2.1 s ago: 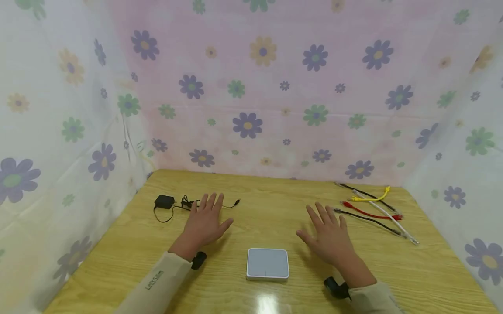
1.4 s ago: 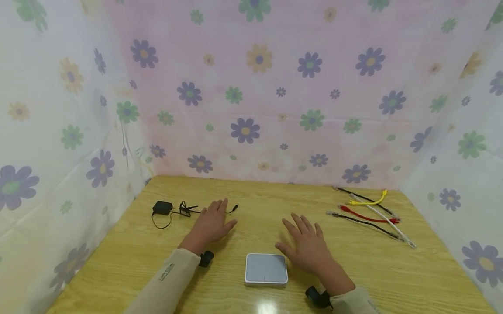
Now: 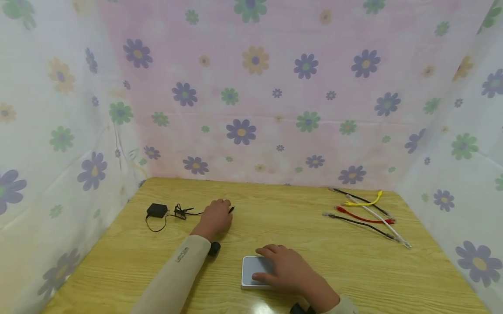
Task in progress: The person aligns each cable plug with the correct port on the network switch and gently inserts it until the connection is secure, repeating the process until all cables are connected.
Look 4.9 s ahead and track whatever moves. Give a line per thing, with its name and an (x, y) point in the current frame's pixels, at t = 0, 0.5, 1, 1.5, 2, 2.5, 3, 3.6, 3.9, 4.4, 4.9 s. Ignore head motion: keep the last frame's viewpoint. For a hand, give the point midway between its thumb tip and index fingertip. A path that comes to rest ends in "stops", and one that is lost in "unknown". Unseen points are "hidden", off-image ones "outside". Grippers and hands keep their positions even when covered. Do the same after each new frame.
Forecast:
white network switch: (259, 271) (258, 272) (260, 265) (261, 256) (262, 252) stops
black power adapter with cord: (180, 212) (180, 212) (176, 214) (175, 215) (176, 218) (177, 221) (181, 224) (183, 227) stops
left hand: (226, 211) (228, 210) (224, 213) (225, 221) (224, 230) (226, 239) (229, 245) (233, 251) stops
right hand: (249, 264) (249, 271) (249, 265) (250, 256) (252, 250) stops

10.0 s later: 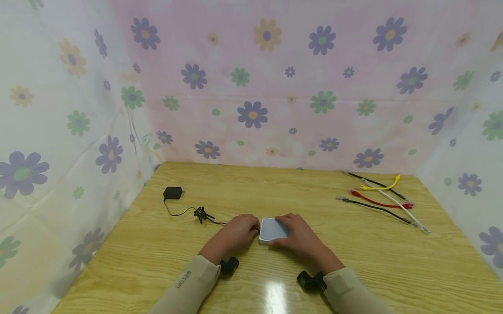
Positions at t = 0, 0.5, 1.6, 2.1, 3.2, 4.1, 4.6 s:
white network switch: (274, 230) (272, 224) (274, 221) (268, 218) (260, 214) stops
black power adapter with cord: (200, 214) (200, 210) (219, 190) stops
left hand: (255, 232) (254, 222) (271, 221) (269, 217) (261, 214) stops
right hand: (267, 230) (267, 224) (270, 213) (268, 209) (288, 207) (325, 197) (337, 196)

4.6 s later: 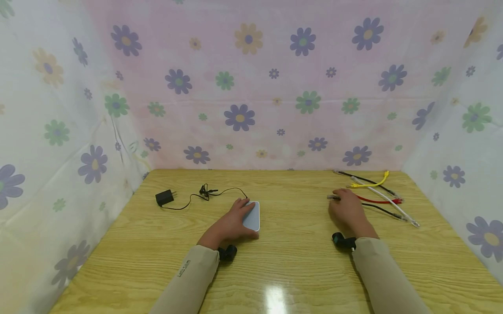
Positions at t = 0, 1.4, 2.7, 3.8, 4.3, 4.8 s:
black ethernet cable: (368, 205) (357, 209) (329, 216) (313, 217) (307, 219) (304, 222)
right hand: (327, 196) (318, 200) (289, 208) (273, 214) (268, 220) (265, 224)

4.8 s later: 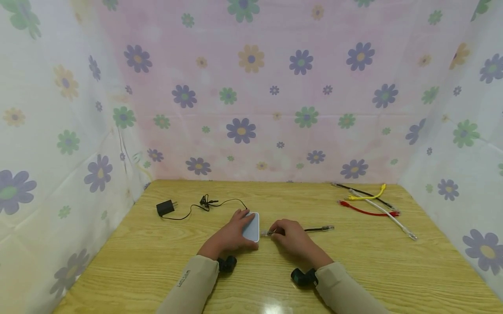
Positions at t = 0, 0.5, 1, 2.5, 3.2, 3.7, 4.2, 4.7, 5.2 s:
black ethernet cable: (303, 230) (303, 231) (303, 231) (301, 232) (301, 235) (303, 238) (297, 240) stops
right hand: (265, 234) (264, 236) (264, 236) (261, 238) (260, 238) (260, 238) (271, 229) (288, 215) (303, 208)

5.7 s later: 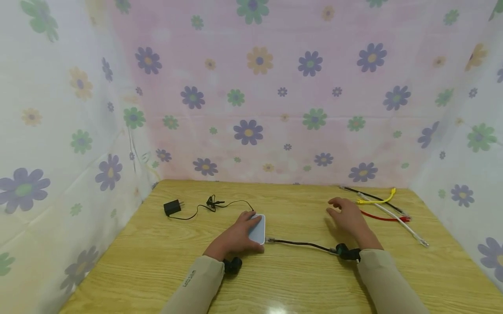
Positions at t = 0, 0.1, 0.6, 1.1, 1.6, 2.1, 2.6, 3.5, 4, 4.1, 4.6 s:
red ethernet cable: (377, 218) (377, 218) (377, 218) (380, 219) (380, 219) (379, 218) (373, 212) (354, 200) (344, 201) (342, 201) (337, 206)
right hand: (323, 205) (325, 205) (336, 204) (343, 207) (349, 213) (349, 209) (350, 200) (345, 195) (332, 199) (330, 199) (318, 203)

